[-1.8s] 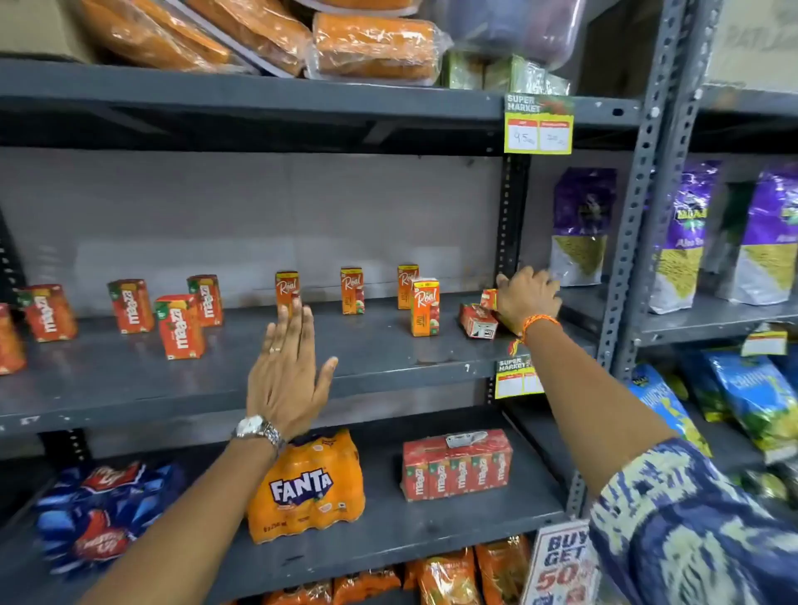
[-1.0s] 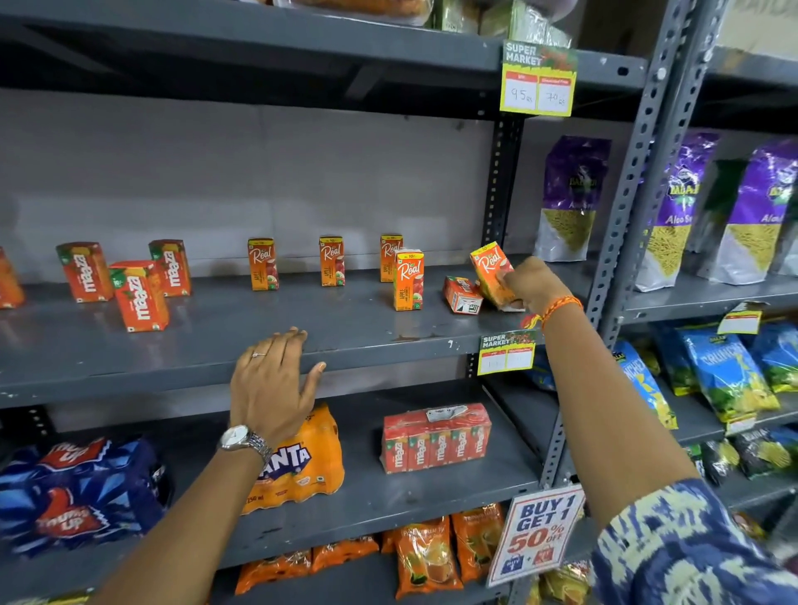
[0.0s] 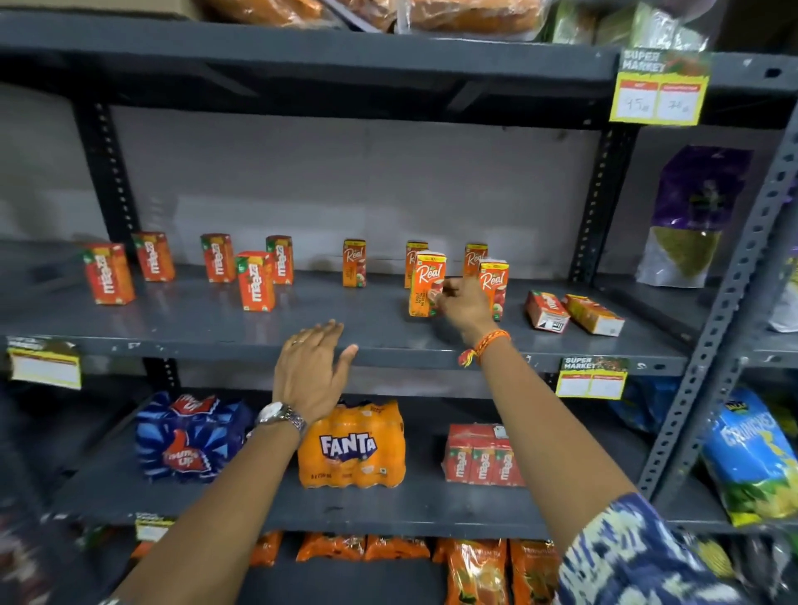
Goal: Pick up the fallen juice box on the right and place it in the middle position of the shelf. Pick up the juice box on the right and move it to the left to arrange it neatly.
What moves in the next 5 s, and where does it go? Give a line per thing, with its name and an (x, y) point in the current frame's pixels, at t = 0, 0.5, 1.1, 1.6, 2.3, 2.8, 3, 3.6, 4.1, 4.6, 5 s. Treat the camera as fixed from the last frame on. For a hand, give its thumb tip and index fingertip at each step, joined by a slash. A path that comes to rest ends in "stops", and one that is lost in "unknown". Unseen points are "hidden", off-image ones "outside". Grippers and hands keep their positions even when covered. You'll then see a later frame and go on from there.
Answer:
red Maaza juice box: (546, 312) (546, 312) (540, 307) (537, 310) (537, 285) (428, 257) (346, 258) (177, 276) stops
left hand: (351, 347)/(338, 328) (352, 348)/(336, 329) (361, 350)/(344, 331) (359, 351)/(345, 331) (360, 353)/(346, 332) (275, 357)/(264, 327) (212, 354)/(208, 327) (116, 344)/(123, 328) (120, 344)/(121, 327) (239, 356)/(233, 335) (362, 356)/(358, 338)
right hand: (429, 294)/(433, 289) (424, 295)/(431, 292) (549, 290)/(562, 307) (535, 305)/(556, 309) (525, 301)/(530, 295) (424, 282)/(430, 263) (337, 284)/(349, 265) (181, 296)/(195, 274) (180, 292)/(191, 275) (337, 240)/(315, 209) (551, 261)/(553, 240)

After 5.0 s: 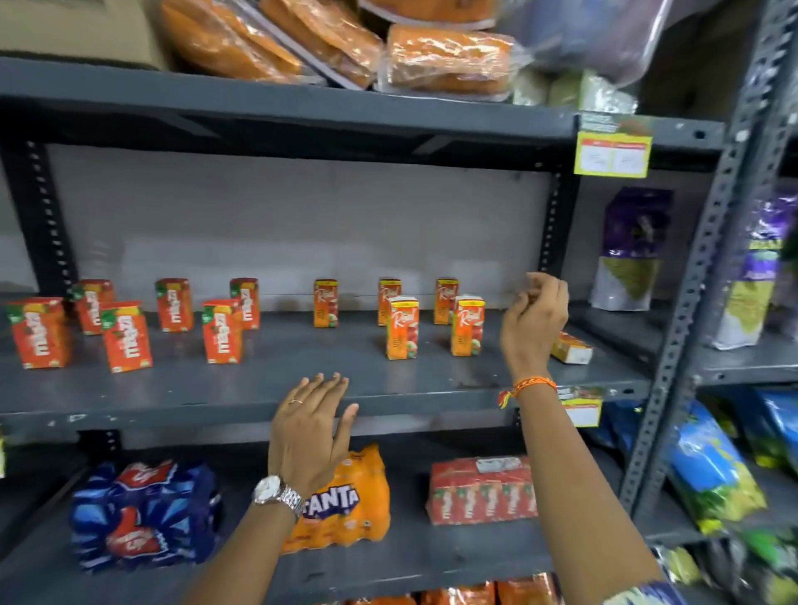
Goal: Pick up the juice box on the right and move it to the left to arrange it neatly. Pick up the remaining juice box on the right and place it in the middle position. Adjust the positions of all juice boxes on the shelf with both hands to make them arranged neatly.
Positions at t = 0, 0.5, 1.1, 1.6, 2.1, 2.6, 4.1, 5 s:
orange Real juice box: (570, 348) (554, 337) (543, 318) (493, 302) (331, 331) (323, 330) stops
left hand: (350, 407)/(342, 387) (361, 403)/(353, 384) (368, 404)/(356, 381) (311, 399)/(287, 386) (290, 404)/(278, 384) (314, 366)/(283, 337) (326, 385)/(300, 366) (327, 408)/(312, 382)
right hand: (530, 300)/(530, 280) (568, 337)/(594, 343) (553, 336)/(543, 334) (493, 328)/(502, 310) (334, 349)/(347, 330) (388, 344)/(390, 322) (444, 341)/(453, 318) (478, 337)/(499, 316)

